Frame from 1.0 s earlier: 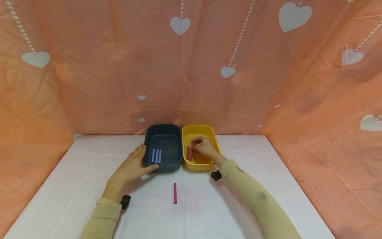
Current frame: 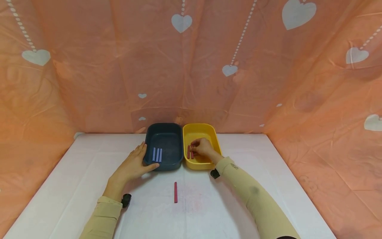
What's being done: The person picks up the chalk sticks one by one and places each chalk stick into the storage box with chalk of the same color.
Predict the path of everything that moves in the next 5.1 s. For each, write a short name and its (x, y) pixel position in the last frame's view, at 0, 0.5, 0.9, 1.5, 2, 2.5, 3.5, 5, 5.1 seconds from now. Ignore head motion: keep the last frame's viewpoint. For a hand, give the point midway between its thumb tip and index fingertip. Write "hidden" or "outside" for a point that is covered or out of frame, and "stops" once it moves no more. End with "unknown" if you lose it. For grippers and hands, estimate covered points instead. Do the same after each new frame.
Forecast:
right hand: (188, 148) (188, 148) (190, 148) (188, 146) (184, 150) (177, 164) (170, 188) stops

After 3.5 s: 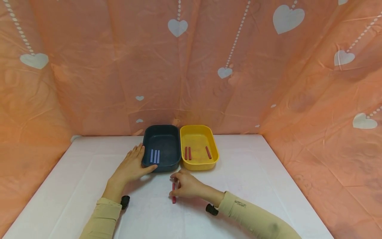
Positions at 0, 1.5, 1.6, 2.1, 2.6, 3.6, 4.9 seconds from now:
red chalk stick: (174, 193) (174, 193) (174, 193) (176, 182) (182, 168) (193, 152) (194, 154)
right hand: (168, 188) (167, 189) (167, 188) (171, 177) (176, 163) (189, 147) (190, 150)

